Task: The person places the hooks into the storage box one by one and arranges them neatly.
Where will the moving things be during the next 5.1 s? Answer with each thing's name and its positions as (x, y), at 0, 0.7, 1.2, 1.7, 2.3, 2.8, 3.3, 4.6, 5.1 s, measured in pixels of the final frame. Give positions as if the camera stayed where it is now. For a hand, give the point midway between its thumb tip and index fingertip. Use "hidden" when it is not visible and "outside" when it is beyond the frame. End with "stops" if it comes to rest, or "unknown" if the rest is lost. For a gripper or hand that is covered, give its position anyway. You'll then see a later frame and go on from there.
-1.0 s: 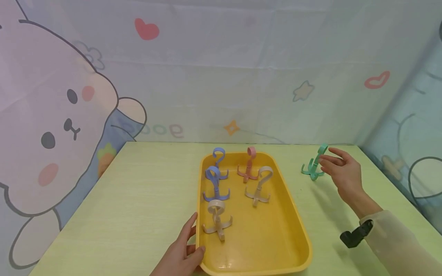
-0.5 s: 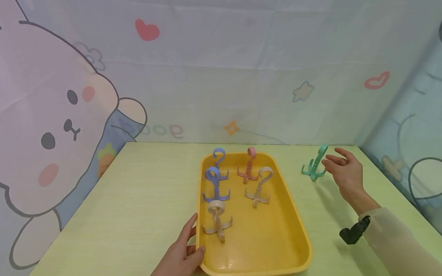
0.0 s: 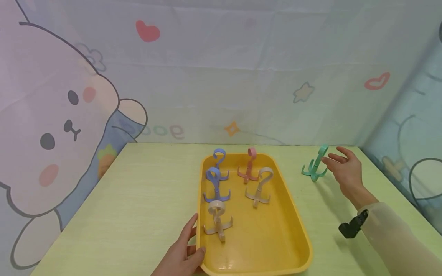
green plastic hook: (316, 166) (316, 166) (316, 166) (316, 166) (313, 166) (311, 167) (308, 167) (302, 172) (298, 174)
right hand: (322, 150) (315, 148) (314, 148) (313, 148) (312, 149) (309, 150) (305, 149) (300, 154) (296, 155)

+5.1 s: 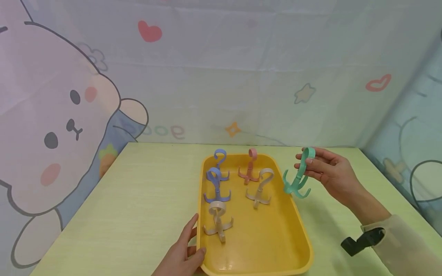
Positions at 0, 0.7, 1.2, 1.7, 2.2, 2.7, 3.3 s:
green plastic hook: (300, 175) (294, 179) (288, 189) (282, 199) (274, 209) (269, 216) (265, 219)
right hand: (298, 156) (292, 159) (286, 168) (281, 179) (272, 190) (267, 197) (261, 199)

